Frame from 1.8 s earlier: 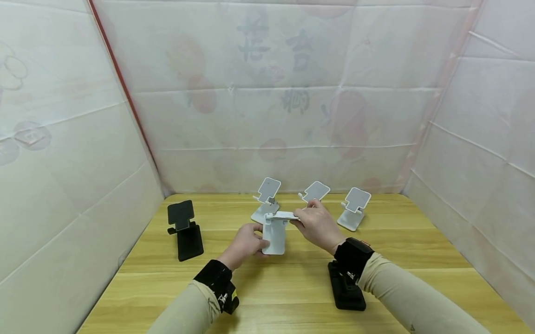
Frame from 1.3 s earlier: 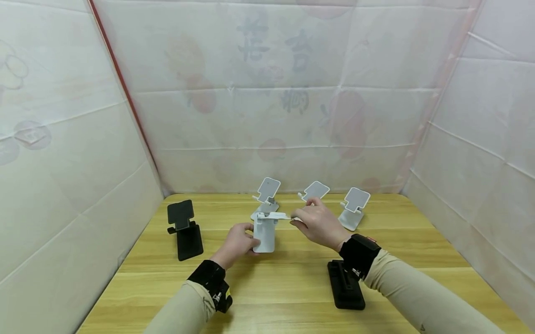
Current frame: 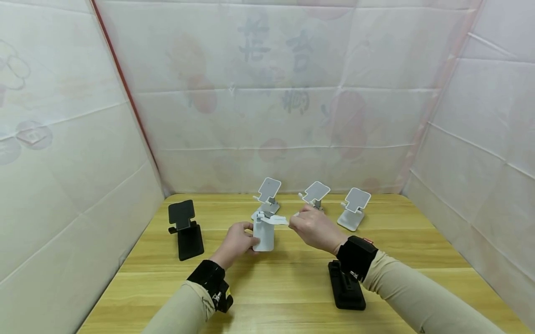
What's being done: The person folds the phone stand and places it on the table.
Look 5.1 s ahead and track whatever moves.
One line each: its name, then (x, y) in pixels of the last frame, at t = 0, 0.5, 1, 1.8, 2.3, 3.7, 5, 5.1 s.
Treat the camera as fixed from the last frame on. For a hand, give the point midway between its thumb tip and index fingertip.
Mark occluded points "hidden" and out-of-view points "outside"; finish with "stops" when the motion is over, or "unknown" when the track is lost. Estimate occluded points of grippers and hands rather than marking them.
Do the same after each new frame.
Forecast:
white folding phone stand: (265, 229) (266, 231) (268, 231) (272, 228) (274, 227) (276, 226) (281, 232) (281, 231)
left hand: (255, 239) (255, 240) (257, 240) (261, 235) (265, 234) (270, 230) stops
right hand: (289, 229) (289, 231) (292, 235) (290, 241) (290, 241) (291, 243) (287, 241) (287, 241)

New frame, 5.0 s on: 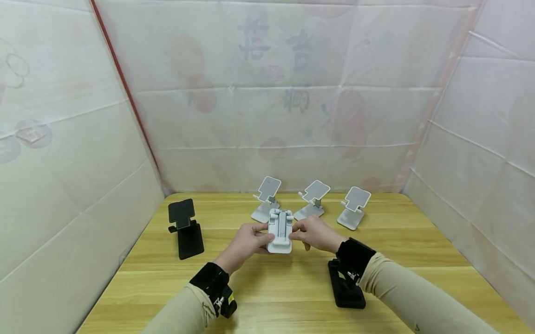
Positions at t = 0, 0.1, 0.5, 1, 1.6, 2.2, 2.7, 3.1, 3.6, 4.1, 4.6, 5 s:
white folding phone stand: (280, 231) (280, 231) (282, 229) (283, 230) (290, 238) (297, 257) (296, 267) (297, 271) stops
left hand: (271, 233) (271, 233) (273, 233) (274, 233) (259, 242) (241, 257) (241, 258) unknown
right hand: (286, 241) (286, 241) (288, 239) (289, 237) (299, 242) (303, 259) (304, 271) (304, 278) (304, 280) (307, 279) (307, 277) (318, 258)

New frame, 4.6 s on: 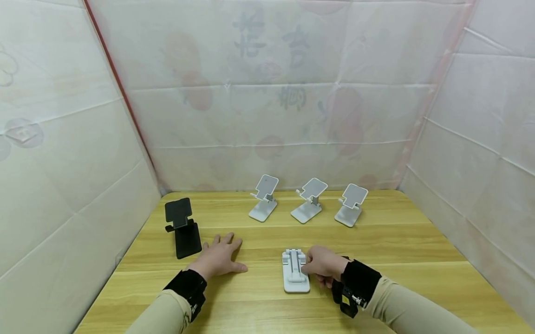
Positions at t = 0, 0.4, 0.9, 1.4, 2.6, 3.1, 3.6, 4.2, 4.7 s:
right hand: (304, 274) (316, 256) (341, 234) (354, 217) (355, 199) (356, 202) (354, 201) (353, 212) (352, 213)

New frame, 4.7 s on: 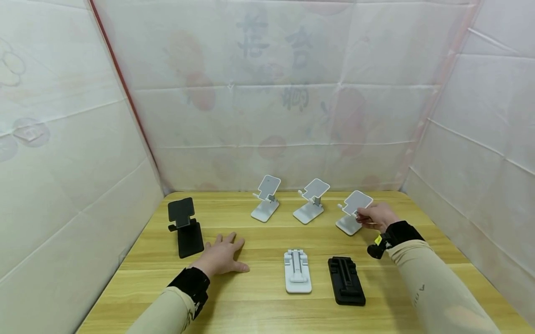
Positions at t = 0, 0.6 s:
white folding phone stand: (354, 212) (336, 213)
right hand: (355, 213) (341, 213)

